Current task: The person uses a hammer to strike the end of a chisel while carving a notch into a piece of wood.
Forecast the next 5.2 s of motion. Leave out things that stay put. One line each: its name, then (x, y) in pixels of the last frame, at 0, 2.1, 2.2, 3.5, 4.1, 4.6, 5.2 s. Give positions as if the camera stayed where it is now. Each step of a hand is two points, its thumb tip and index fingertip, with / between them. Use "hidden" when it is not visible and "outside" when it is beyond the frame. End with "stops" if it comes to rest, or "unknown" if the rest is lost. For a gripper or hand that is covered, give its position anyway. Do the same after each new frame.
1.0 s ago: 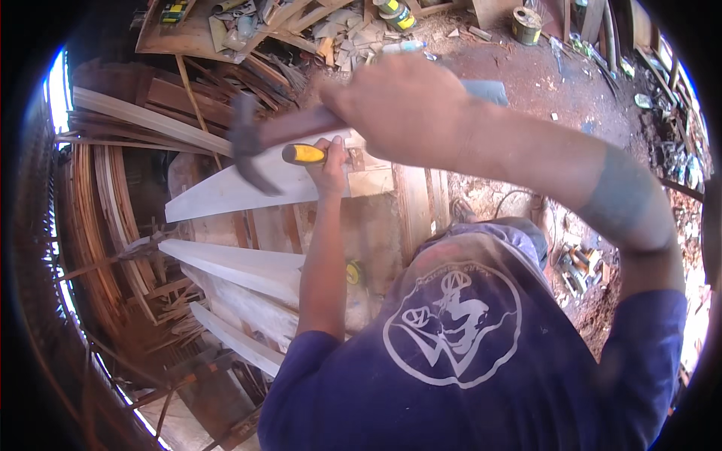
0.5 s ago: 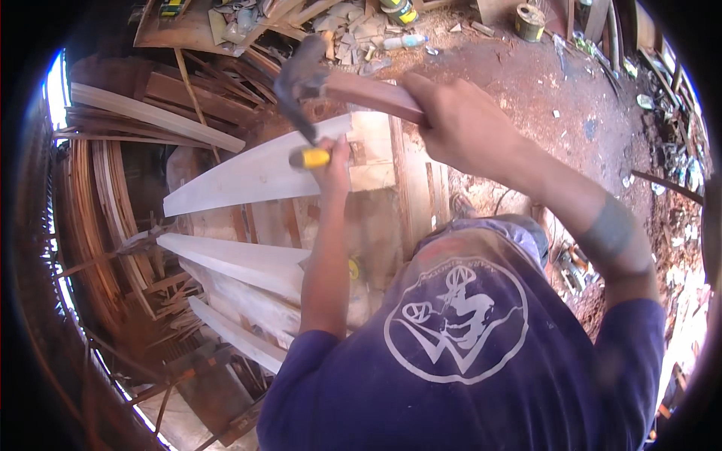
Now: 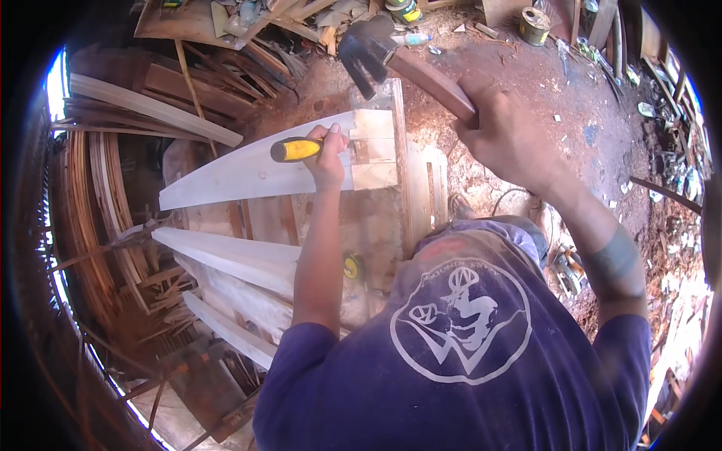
claw hammer with wooden handle: (426, 77) (334, 127) (329, 122) (565, 169) (657, 183) (642, 180) (546, 175)
chisel with yellow and black handle: (311, 148) (324, 137) (323, 134) (442, 142) (431, 130) (429, 137) (432, 131)
left hand: (332, 126)/(332, 146) (341, 120)/(340, 124) (340, 118)/(340, 122) (433, 144)/(430, 137) (428, 139)/(426, 126) (424, 141)/(424, 130) (422, 137)/(423, 126)
right hand: (466, 118)/(466, 109) (377, 131)/(370, 105) (380, 128)/(371, 100) (546, 193)/(551, 201) (626, 175)/(626, 174) (598, 172)/(599, 176) (522, 191)/(525, 189)

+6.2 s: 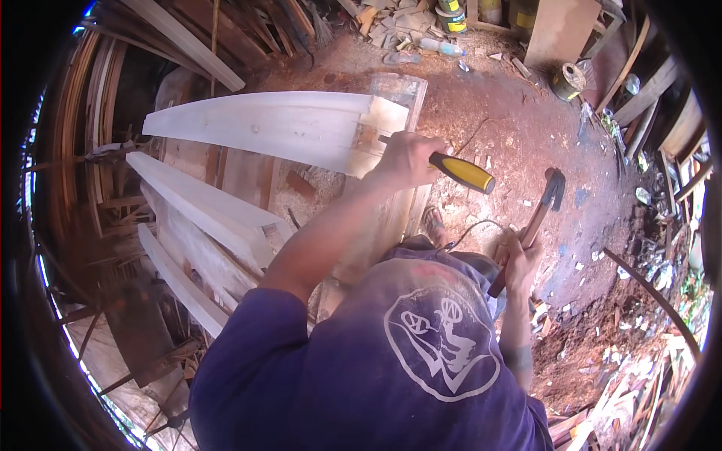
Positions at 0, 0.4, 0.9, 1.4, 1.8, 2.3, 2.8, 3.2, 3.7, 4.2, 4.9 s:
claw hammer with wooden handle: (537, 220) (555, 230) (494, 204) (491, 202) (483, 203) (569, 226) (554, 223) (589, 242) (580, 235) (589, 252) (474, 205)
chisel with yellow and black handle: (442, 162) (440, 156) (440, 147) (431, 153) (431, 153) (237, 85) (439, 164) (435, 161) (429, 158) (428, 156) (423, 174)
left hand: (438, 160)/(444, 150) (434, 158)/(438, 148) (440, 152)/(440, 141) (426, 154)/(430, 143) (422, 154)/(426, 146) (270, 68)/(271, 95) (437, 167)/(440, 158) (433, 164)/(437, 153) (425, 160)/(426, 153) (423, 159)/(421, 152) (414, 170)/(416, 161)
right hand: (514, 234)/(517, 237) (527, 240)/(531, 246) (506, 231)/(507, 233) (493, 231)/(496, 231) (487, 233)/(491, 230) (543, 234)/(546, 237) (524, 236)/(529, 241) (562, 246)/(566, 246) (541, 240)/(542, 242) (544, 251)/(543, 257) (472, 232)/(476, 229)

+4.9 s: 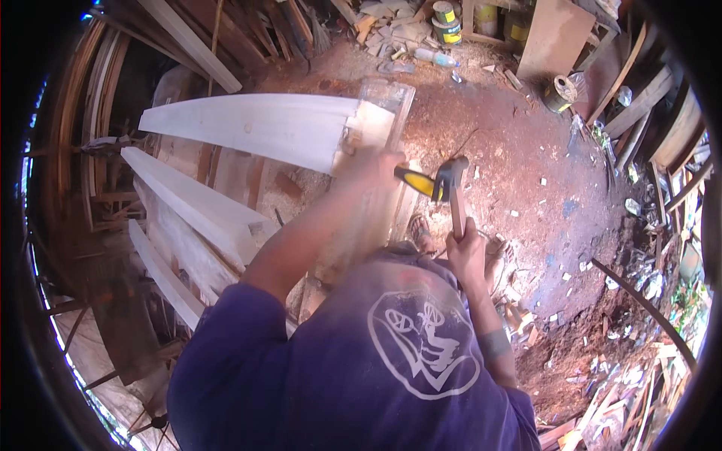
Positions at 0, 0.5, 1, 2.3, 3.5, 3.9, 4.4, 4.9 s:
claw hammer with wooden handle: (457, 207) (535, 220) (510, 186) (473, 97) outside (400, 83) (489, 107) outside
chisel with yellow and black handle: (407, 176) (226, 105) (317, 126) (320, 122) (322, 119) (329, 115) (316, 131) (314, 116)
left hand: (399, 172)/(402, 164) (260, 88)/(258, 110) (342, 122)/(333, 137) (348, 109)/(337, 125) (344, 109)/(336, 122) (351, 110)/(339, 127) (339, 112)/(335, 132) (339, 102)/(331, 122)
right hand: (454, 235)/(458, 232) (513, 234)/(517, 236) (494, 206)/(501, 209) (477, 151)/(476, 130) (378, 76)/(374, 37) (446, 143)/(445, 121) (492, 158)/(502, 148) (369, 53)/(367, 11)

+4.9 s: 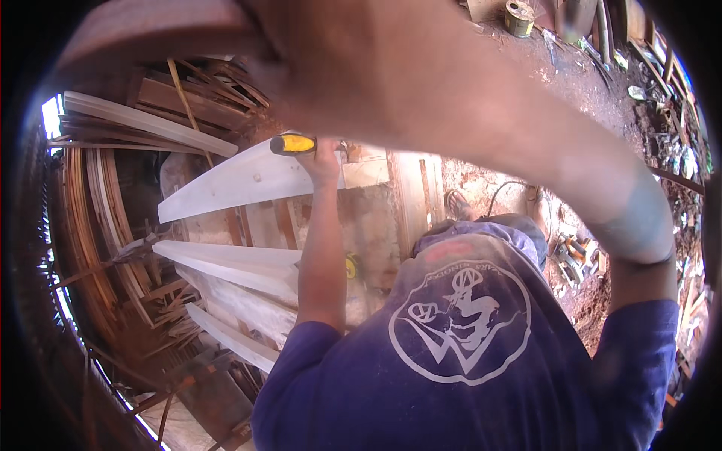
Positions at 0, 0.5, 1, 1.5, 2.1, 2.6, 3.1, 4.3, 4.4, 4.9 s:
claw hammer with wooden handle: (164, 28) (265, 111) (424, 52) (359, 78) (112, 42) (456, 74) (555, 132) (562, 149) (559, 152) (548, 158)
chisel with yellow and black handle: (307, 143) (311, 139) (309, 179) (310, 141) (317, 147) (323, 151) (258, 177) (437, 143) (438, 142) (431, 140)
left hand: (322, 122)/(324, 142) (330, 123)/(325, 123) (328, 144)/(331, 159) (325, 119)/(327, 138) (324, 121)/(324, 129) (343, 134)/(339, 151) (262, 154)/(272, 169) (437, 141)/(433, 136) (435, 141)/(433, 134) (430, 148)/(427, 134)
right hand: (306, 70)/(284, 39) (336, 116)/(315, 79) (467, 95)/(460, 82) (424, 101)/(413, 88) (286, 71)/(260, 35) (486, 118)/(482, 101) (542, 160)/(550, 164) (546, 173)/(552, 184) (544, 178)/(551, 187) (535, 181)/(543, 188)

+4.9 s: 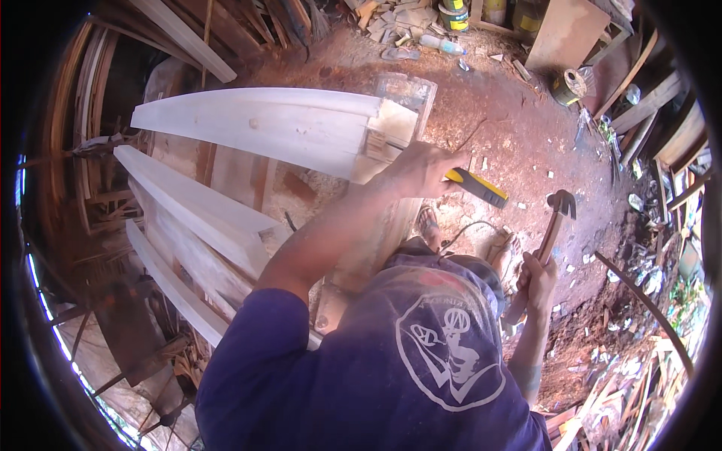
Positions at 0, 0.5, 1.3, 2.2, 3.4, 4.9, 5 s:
claw hammer with wooden handle: (549, 239) (547, 230) (567, 244) (565, 238) (573, 247) (542, 224) (540, 223)
chisel with yellow and black handle: (457, 175) (454, 181) (450, 169) (444, 152) (447, 156) (329, 126) (331, 129)
left hand: (452, 181)/(456, 168) (449, 181)/(447, 173) (444, 172)/(447, 163) (434, 154)/(440, 145) (438, 159)/(438, 147) (355, 104)/(351, 117) (355, 106)/(352, 120)
right hand: (528, 252)/(533, 262) (527, 245)/(530, 252) (541, 250)/(544, 252) (525, 240)/(526, 248) (545, 257)/(549, 260) (524, 239)/(528, 248) (521, 236)/(526, 246)

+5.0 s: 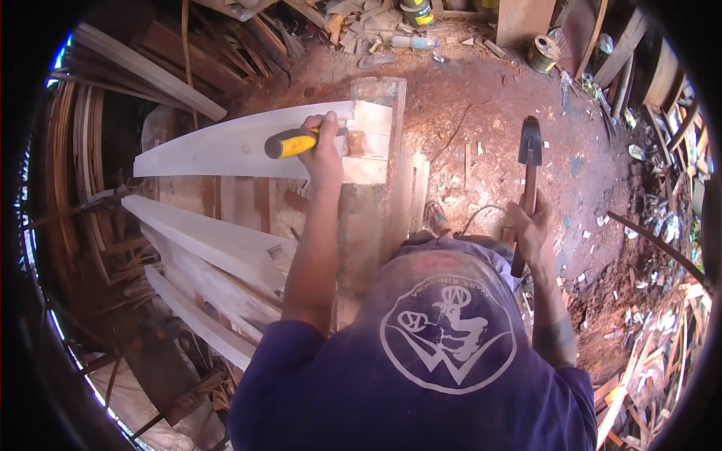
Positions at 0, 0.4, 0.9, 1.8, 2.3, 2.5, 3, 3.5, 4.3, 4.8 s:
claw hammer with wooden handle: (530, 186) (456, 168) (321, 124) (492, 131) (541, 168) (529, 172) (521, 176) (524, 186) (499, 174) (468, 121)
chisel with yellow and black handle: (309, 140) (318, 143) (314, 144) (313, 110) (286, 139) (331, 126) (269, 152) (273, 153) (315, 127) (317, 123)
left hand: (326, 115)/(326, 128) (329, 116)/(336, 132) (334, 115)/(331, 119) (335, 98)/(331, 122) (303, 115)/(306, 136) (328, 111)/(329, 131) (282, 127)/(290, 148) (266, 136)/(275, 150) (333, 110)/(332, 133) (337, 110)/(335, 130)
right hand: (514, 203)/(522, 212) (472, 203)/(479, 186) (384, 131)/(383, 110) (500, 176)/(502, 160) (534, 192)/(538, 188) (526, 197)/(533, 197) (517, 199)/(526, 201) (520, 210)/(527, 209) (505, 199)/(513, 196) (400, 25)/outside

